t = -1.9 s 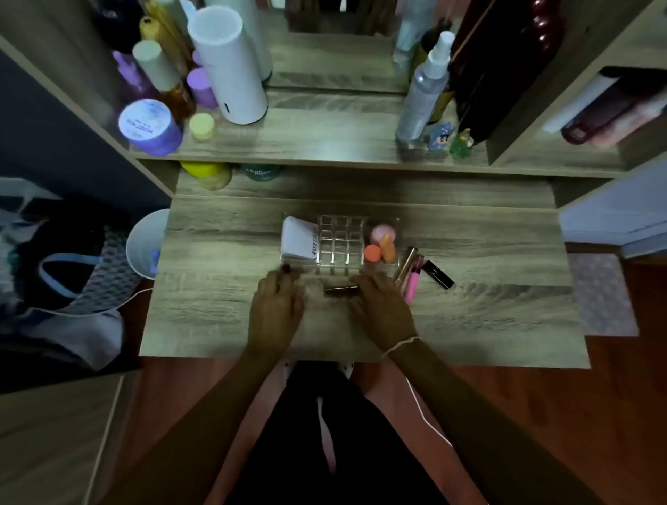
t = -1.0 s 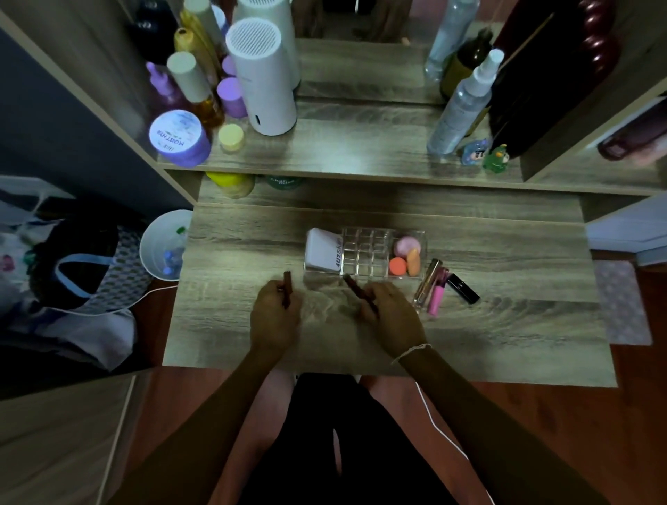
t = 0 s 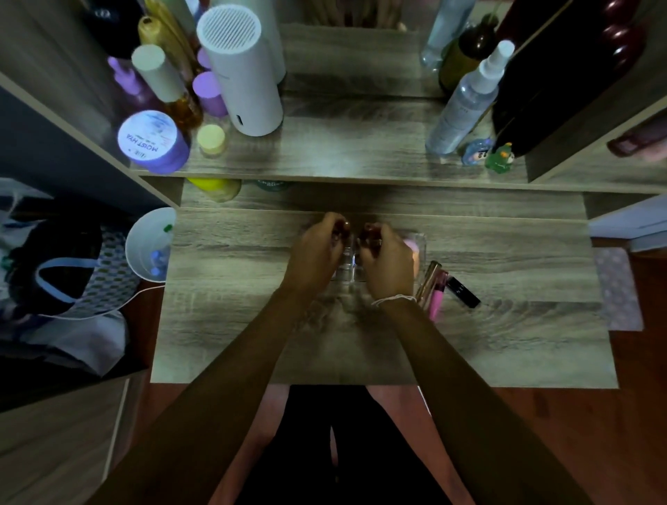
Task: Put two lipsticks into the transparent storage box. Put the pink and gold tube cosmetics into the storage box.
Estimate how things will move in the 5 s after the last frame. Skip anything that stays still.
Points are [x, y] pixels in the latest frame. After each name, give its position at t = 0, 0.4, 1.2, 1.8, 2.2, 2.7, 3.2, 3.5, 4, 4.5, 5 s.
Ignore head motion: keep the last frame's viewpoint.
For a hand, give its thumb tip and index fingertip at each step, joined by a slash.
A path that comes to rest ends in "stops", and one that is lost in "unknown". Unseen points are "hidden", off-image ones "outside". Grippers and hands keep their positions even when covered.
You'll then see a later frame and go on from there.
gold cosmetic tube: [428, 282] [428, 282] [428, 282] [428, 282] [428, 282] [422, 291] [383, 308] [347, 291] [331, 243] [338, 246] [342, 253]
pink cosmetic tube: [438, 296] [438, 296] [438, 296] [438, 296] [438, 296] [449, 300] [449, 282] [439, 246] [401, 231] [386, 235] [384, 236]
left hand: [343, 240]/[345, 224] [339, 247]/[344, 229] [341, 282]/[339, 262] [408, 315]/[417, 302] [404, 320]/[420, 300] [403, 321]/[414, 306] [366, 327]/[369, 300] [342, 305]/[343, 287] [344, 255]/[341, 246] [344, 258]/[341, 249] [346, 263]/[342, 253]
right hand: [364, 248]/[368, 232] [365, 255]/[367, 237] [390, 301]/[401, 273] [441, 307]/[451, 305] [431, 312]/[448, 304] [448, 311]/[455, 315] [466, 289]/[466, 285] [436, 250]/[440, 244] [390, 236]/[394, 230] [384, 242]/[385, 233] [387, 241]/[390, 232]

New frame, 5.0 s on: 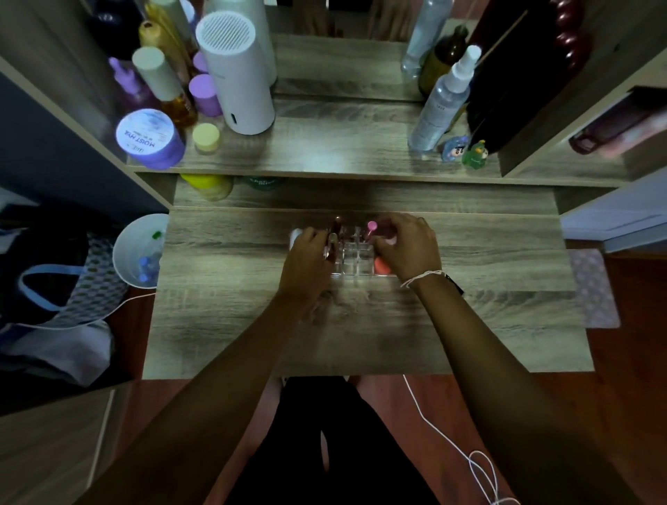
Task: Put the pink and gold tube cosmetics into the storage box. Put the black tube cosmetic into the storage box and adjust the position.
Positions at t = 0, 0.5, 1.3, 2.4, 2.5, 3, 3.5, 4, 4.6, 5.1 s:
black cosmetic tube: [454, 285] [442, 278] [434, 275] [356, 249] [354, 248] [352, 246] stops
left hand: [336, 256]/[332, 246] [335, 286]/[327, 270] [326, 318]/[322, 293] [291, 305]/[278, 281] [292, 304]/[278, 279] [293, 289]/[278, 265] [323, 263]/[319, 224] [325, 263]/[326, 226] [329, 256]/[333, 231] [335, 241]/[335, 227]
right hand: [374, 233]/[377, 225] [444, 277]/[454, 260] [421, 280]/[436, 273] [359, 258]/[358, 237] [359, 257]/[358, 236] [362, 258]/[366, 239] [356, 246]/[363, 231] [349, 244]/[351, 233] [354, 232]/[363, 224] [355, 230]/[362, 222]

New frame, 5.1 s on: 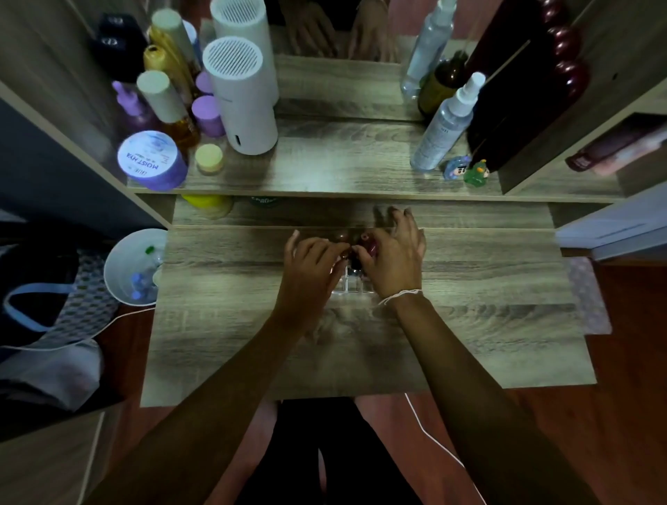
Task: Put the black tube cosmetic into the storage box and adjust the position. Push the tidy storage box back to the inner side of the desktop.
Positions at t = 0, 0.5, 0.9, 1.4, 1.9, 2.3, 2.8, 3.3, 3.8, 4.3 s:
left hand: [340, 260]/[339, 246] [341, 267]/[339, 244] [341, 267]/[335, 241] [349, 270]/[338, 242] [342, 270]/[332, 244] [343, 270]/[332, 244] [313, 266]/[311, 241] [323, 306]/[274, 256] [322, 295]/[290, 260] [327, 291]/[297, 260]
right hand: [359, 248]/[366, 240] [358, 250]/[364, 239] [358, 249]/[366, 231] [361, 245]/[371, 224] [360, 249]/[365, 237] [360, 248]/[368, 226] [397, 246]/[402, 227] [369, 306]/[417, 263] [380, 292]/[411, 266] [387, 288]/[420, 265]

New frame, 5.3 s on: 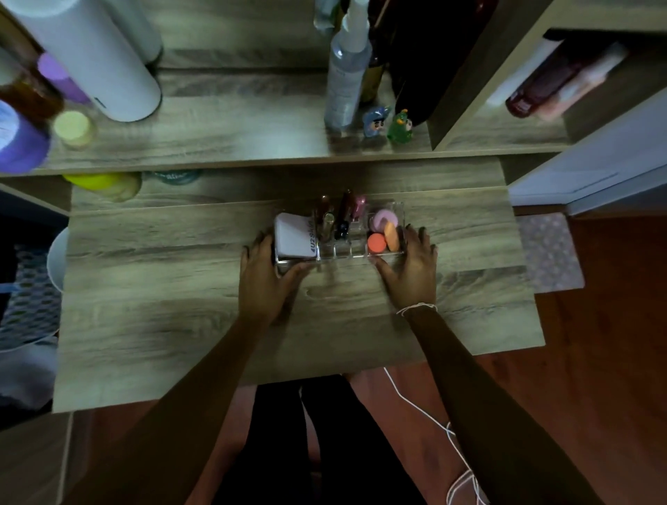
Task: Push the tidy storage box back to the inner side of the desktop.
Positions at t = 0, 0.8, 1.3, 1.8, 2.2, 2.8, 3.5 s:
transparent storage box: [340, 234] [399, 228] [423, 226] [432, 224] stops
brown lipstick: [323, 206] [386, 201] [412, 199] [421, 197] stops
dark brown lipstick: [346, 205] [405, 199] [428, 198] [438, 195] stops
gold cosmetic tube: [328, 224] [389, 218] [415, 216] [424, 213] stops
pink cosmetic tube: [360, 207] [421, 203] [441, 202] [450, 199] stops
black cosmetic tube: [342, 229] [401, 223] [425, 221] [432, 219] stops
left hand: [309, 259]/[277, 233] [365, 251]/[334, 225] [390, 251]/[356, 223] [399, 246]/[364, 221] [398, 247]/[367, 220] [398, 247]/[366, 219] [393, 261]/[364, 230]
right hand: [372, 254]/[405, 229] [427, 253]/[460, 230] [449, 249]/[480, 227] [458, 245]/[487, 225] [460, 244]/[487, 225] [460, 245]/[486, 224] [458, 252]/[494, 236]

